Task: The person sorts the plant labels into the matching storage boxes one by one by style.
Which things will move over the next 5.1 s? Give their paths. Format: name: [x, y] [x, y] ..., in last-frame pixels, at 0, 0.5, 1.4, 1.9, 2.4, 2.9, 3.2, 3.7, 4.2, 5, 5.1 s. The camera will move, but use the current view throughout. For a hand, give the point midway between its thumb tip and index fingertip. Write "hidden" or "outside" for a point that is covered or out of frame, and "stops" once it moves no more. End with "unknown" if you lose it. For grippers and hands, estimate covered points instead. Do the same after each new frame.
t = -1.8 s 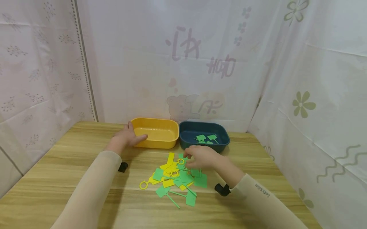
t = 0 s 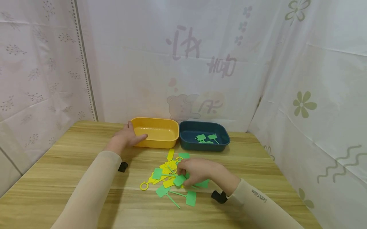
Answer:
green T-shaped plant label: [180, 180] [180, 172] [188, 135] [203, 121] [207, 141] stops
right hand: [189, 180] [189, 172] [197, 136] [211, 124] [218, 127] [217, 130] [212, 133] [196, 143] [184, 157] [180, 178] [180, 178]

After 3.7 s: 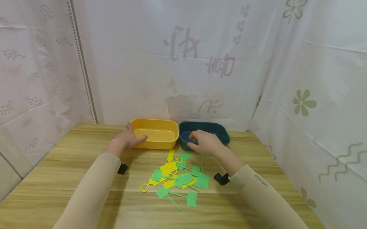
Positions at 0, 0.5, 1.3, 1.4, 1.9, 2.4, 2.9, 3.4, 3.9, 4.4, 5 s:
green T-shaped plant label: [157, 176] [157, 176] [157, 176] [157, 176] [157, 177] [159, 175] [161, 168] [165, 150] [173, 135] [188, 124] [201, 125]
right hand: [195, 143] [184, 158] [180, 179] [180, 180] [180, 179] [182, 177] [184, 171] [188, 156] [194, 142] [206, 134] [218, 134]

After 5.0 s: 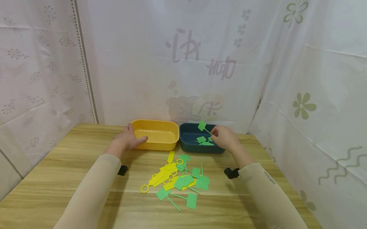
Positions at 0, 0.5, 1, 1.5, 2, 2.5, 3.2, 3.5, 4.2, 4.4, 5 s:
green T-shaped plant label: [202, 126] [204, 137] [202, 139] stops
green T-shaped plant label: [179, 184] [179, 184] [179, 184] [179, 184] [179, 184] [179, 184] [179, 184] [178, 187] [177, 184] [175, 180] [176, 152]
right hand: [218, 136] [222, 135] [219, 136] [211, 140] [204, 152] [200, 176] [202, 191] [202, 190] [201, 186] [200, 182] [197, 159]

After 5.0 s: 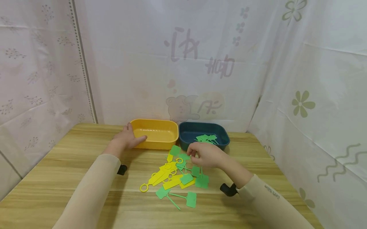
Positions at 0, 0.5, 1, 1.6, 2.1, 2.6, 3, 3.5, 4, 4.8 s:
green T-shaped plant label: [175, 151] [183, 130] [189, 123] [187, 136] stops
right hand: [197, 157] [201, 139] [205, 133] [204, 134] [200, 138] [197, 147] [197, 156] [195, 177] [194, 179] [195, 175]

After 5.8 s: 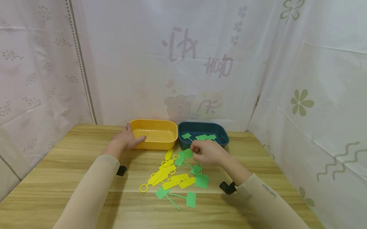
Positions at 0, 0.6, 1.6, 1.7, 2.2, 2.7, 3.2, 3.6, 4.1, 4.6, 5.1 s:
green T-shaped plant label: [188, 154] [189, 136] [201, 138] stops
green T-shaped plant label: [201, 181] [201, 181] [201, 181] [201, 181] [201, 181] [201, 181] [201, 181] [201, 181] [196, 176] [192, 168] [190, 163]
right hand: [199, 154] [200, 137] [207, 127] [207, 128] [208, 132] [208, 137] [205, 151] [209, 167] [211, 173] [210, 171] [206, 167]

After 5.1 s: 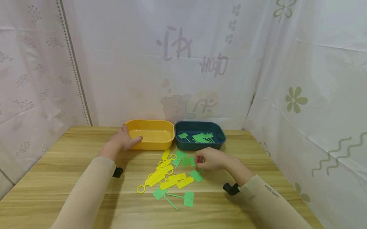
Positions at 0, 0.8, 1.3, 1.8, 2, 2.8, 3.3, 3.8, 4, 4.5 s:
green T-shaped plant label: [186, 162] [182, 150] [184, 134] [188, 126] [188, 124] [184, 137] stops
right hand: [203, 166] [199, 156] [200, 143] [202, 135] [202, 133] [204, 133] [204, 136] [196, 141] [192, 146] [187, 159]

